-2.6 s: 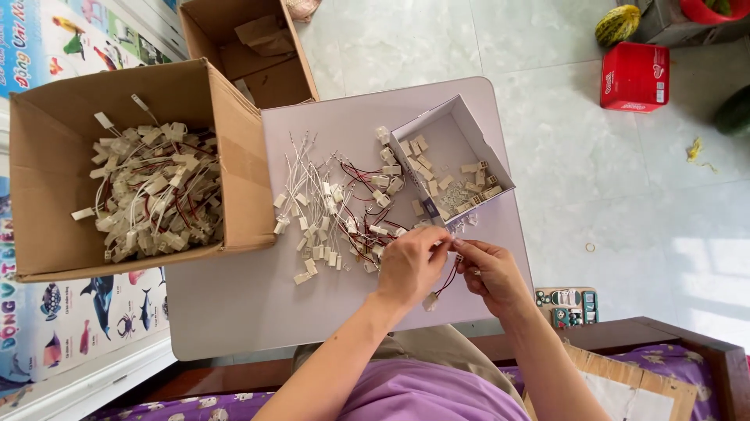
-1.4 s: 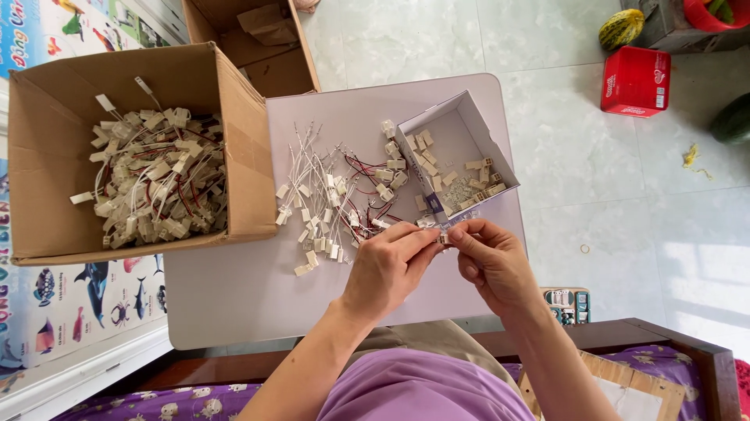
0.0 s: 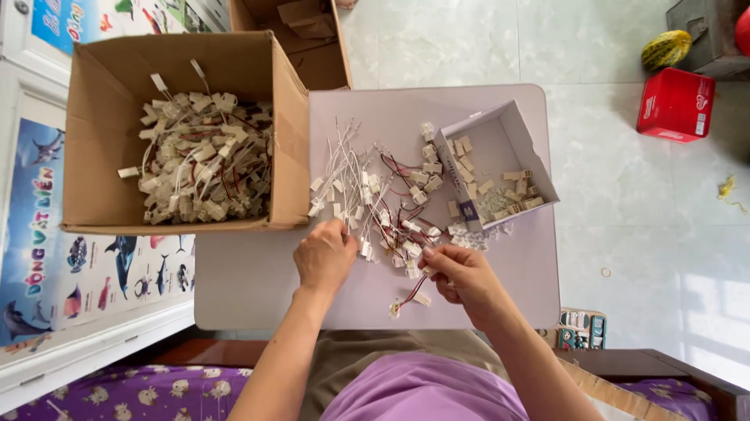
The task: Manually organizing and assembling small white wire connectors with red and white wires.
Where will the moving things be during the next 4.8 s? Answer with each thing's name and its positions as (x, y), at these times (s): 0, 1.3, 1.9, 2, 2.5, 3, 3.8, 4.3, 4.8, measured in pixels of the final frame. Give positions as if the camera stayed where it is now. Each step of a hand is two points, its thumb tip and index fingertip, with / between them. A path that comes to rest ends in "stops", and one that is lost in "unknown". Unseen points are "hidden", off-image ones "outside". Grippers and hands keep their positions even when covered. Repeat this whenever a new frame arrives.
red-wired white connector: (412, 291) (402, 318) (434, 289) (431, 285) (412, 317) (430, 271) (421, 237) (433, 244) (434, 264)
white-wired connector: hidden (384, 240) (419, 213) (414, 214) (394, 236) (377, 312) (347, 338) (349, 334) (362, 335)
left hand: (348, 234)/(343, 230) (372, 198)/(377, 200) (368, 205)/(368, 206) (408, 225)/(414, 224) (383, 194)/(385, 193) (439, 237)/(446, 243) (431, 265)/(435, 279) (428, 260)/(427, 273) (431, 256)/(424, 267)
right hand: (427, 252)/(420, 268) (400, 272)/(398, 284) (438, 247)/(429, 255) (430, 250)/(422, 259) (406, 280)/(409, 287) (457, 213)/(443, 220) (479, 240)/(465, 226) (455, 244)/(437, 232) (441, 247)/(431, 235)

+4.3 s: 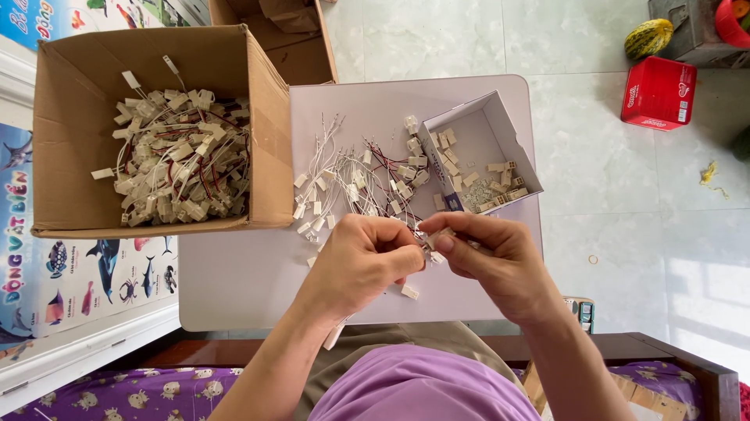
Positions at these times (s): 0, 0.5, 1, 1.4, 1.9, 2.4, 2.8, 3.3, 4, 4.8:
red-wired white connector: (422, 240) (423, 259) (425, 275) (421, 261) (414, 257) (405, 252) (394, 254) hidden hidden hidden
white-wired connector: (336, 332) (351, 333) (378, 298) (394, 277) hidden hidden hidden hidden hidden hidden
red-wired white connector: hidden hidden hidden hidden hidden hidden hidden hidden (386, 228) (391, 259)
left hand: (415, 256)/(415, 269) (419, 252)/(413, 263) (395, 262)/(400, 270) (317, 243)/(315, 238) (389, 257)/(389, 243) (405, 264)/(397, 254) (371, 260)/(370, 254) (374, 252)/(382, 244) (380, 222)/(377, 217) (391, 235)/(398, 234)
right hand: (443, 239)/(425, 228) (430, 243)/(420, 230) (458, 271)/(446, 262) (456, 246)/(445, 243) (403, 248)/(393, 254) (422, 248)/(424, 249) (412, 262)/(411, 263) (407, 286)/(416, 286) (422, 247)/(422, 253) (400, 254)/(393, 272)

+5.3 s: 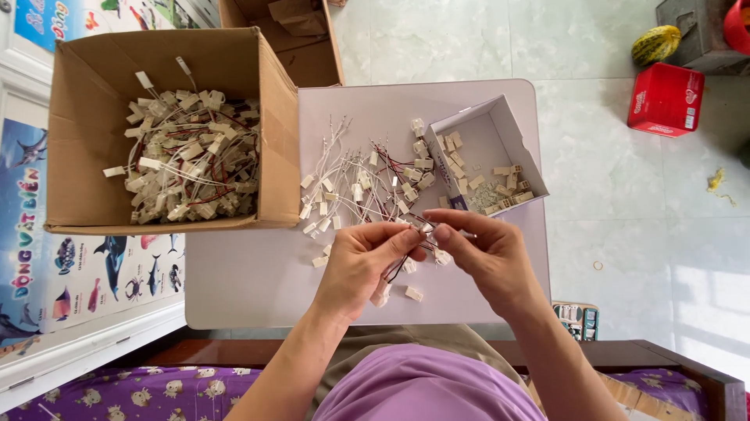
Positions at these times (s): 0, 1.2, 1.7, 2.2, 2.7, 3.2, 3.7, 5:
red-wired white connector: (395, 271) (408, 275) (386, 291) (384, 302) (384, 301) (381, 296) (377, 296) (416, 277)
left hand: (409, 233)/(420, 235) (420, 253)/(427, 258) (405, 263)/(402, 269) (409, 272)/(404, 280) (408, 266)/(404, 274) (410, 265)/(405, 275) (410, 268)/(407, 277) (360, 243)/(356, 243)
right hand: (435, 233)/(421, 220) (436, 225)/(429, 230) (445, 250)/(430, 229) (445, 259)/(435, 243) (445, 261)/(434, 249) (439, 263)/(422, 251) (433, 268)/(419, 258) (448, 251)/(436, 256)

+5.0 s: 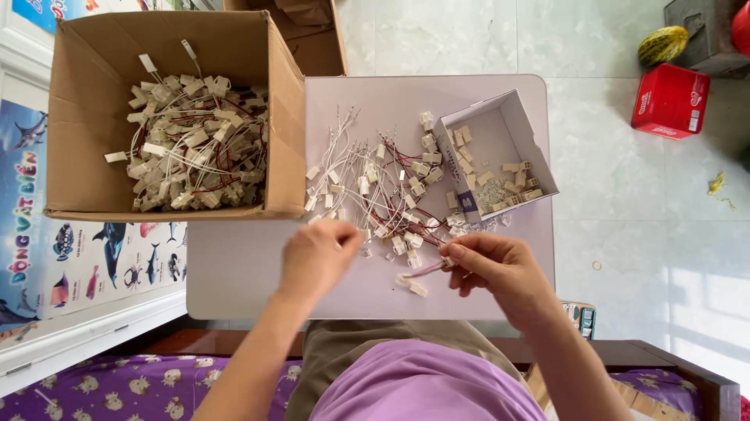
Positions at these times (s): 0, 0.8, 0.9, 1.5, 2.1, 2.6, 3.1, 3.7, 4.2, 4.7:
red-wired white connector: (424, 271) (405, 284) (409, 284) (430, 252) (422, 272) (447, 273) (435, 315) (471, 294) (468, 296) (446, 287)
small cream connector housing: (449, 262) (441, 254) (439, 253) (433, 247) (440, 251) hidden hidden (479, 259) (471, 264) (454, 257)
white-wired connector: hidden hidden hidden hidden hidden (423, 219) (399, 222) (410, 297) (445, 249) (435, 234)
left hand: (367, 235)/(363, 235) (409, 253)/(411, 244) (414, 255)/(418, 240) (425, 258)/(428, 240) (413, 182)/(396, 186) (430, 225)/(424, 217) (397, 188)/(408, 190) (449, 258)/(448, 276) (442, 257)/(443, 275) (430, 244)/(426, 264)
right hand: (458, 245)/(446, 250) (422, 255)/(414, 261) (428, 249)/(419, 256) (443, 236)/(445, 241) (447, 231)/(438, 246) (436, 228)/(433, 223) (417, 262)/(408, 262) (465, 221)/(445, 224) (455, 228)/(435, 230) (455, 223)/(432, 227)

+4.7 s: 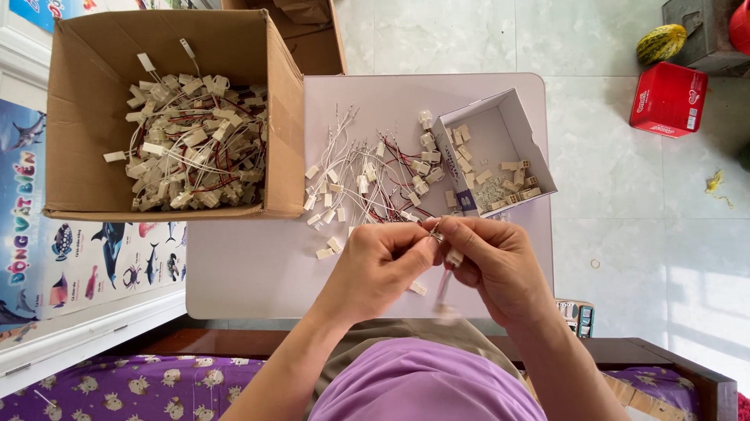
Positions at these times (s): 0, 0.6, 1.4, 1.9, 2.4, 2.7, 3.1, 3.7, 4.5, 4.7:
red-wired white connector: (445, 288) (452, 251) (447, 250) (441, 251) (442, 255) (442, 258) (443, 261) (422, 274) (354, 249) (330, 241)
small cream connector housing: (454, 257) (453, 249) (447, 249) (441, 251) (440, 254) (451, 254) (461, 254) (434, 267) hidden hidden
white-wired connector: (435, 235) (352, 328) (364, 334) (381, 327) (386, 344) (394, 295) (401, 255) (397, 295) (331, 274) (308, 267)
left hand: (430, 245)/(426, 265) (433, 270)/(428, 293) (440, 263)/(434, 293) (434, 259)/(431, 287) (437, 260)/(428, 277) (436, 253)/(423, 274) (366, 226)/(366, 229) (399, 237)/(408, 224) (431, 258)/(430, 240) (304, 214)/(312, 205)
right hand: (454, 224)/(431, 228) (456, 216)/(440, 227) (451, 223)/(441, 223) (441, 232)/(432, 229) (443, 229)/(438, 226) (443, 224)/(436, 222) (470, 242)/(456, 243) (440, 250)/(430, 256) (446, 236)/(442, 243) (460, 224)/(447, 225)

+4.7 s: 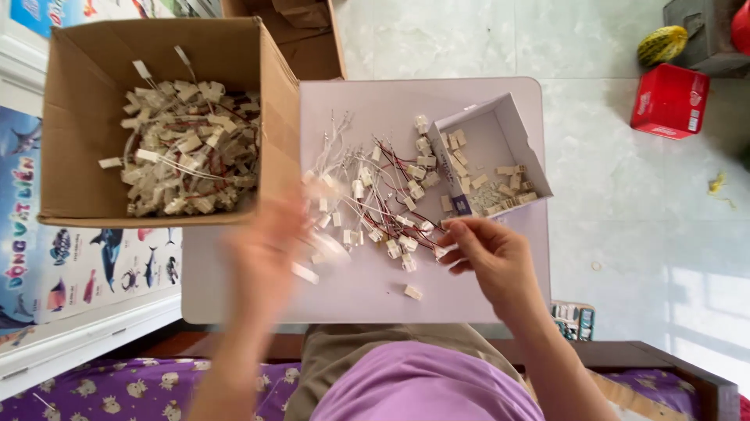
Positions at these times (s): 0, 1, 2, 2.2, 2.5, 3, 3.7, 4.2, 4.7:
red-wired white connector: hidden hidden (408, 218) (404, 230) (424, 246) (411, 243) (401, 293) (391, 298) (432, 267)
left hand: (300, 216)/(308, 208) (433, 219)/(432, 217) (406, 225)/(387, 195) (411, 238)/(388, 216) (411, 256)/(395, 225) (431, 249)/(430, 241) (421, 257)/(432, 262) (415, 262)/(416, 273) (422, 277)/(413, 291)
right hand: (457, 226)/(444, 227) (444, 263)/(451, 245) (434, 246)/(420, 236) (452, 232)/(436, 228) (464, 229)/(441, 225) (462, 231)/(445, 225) (461, 233)/(441, 225) (463, 243)/(440, 216) (469, 233)/(448, 240)

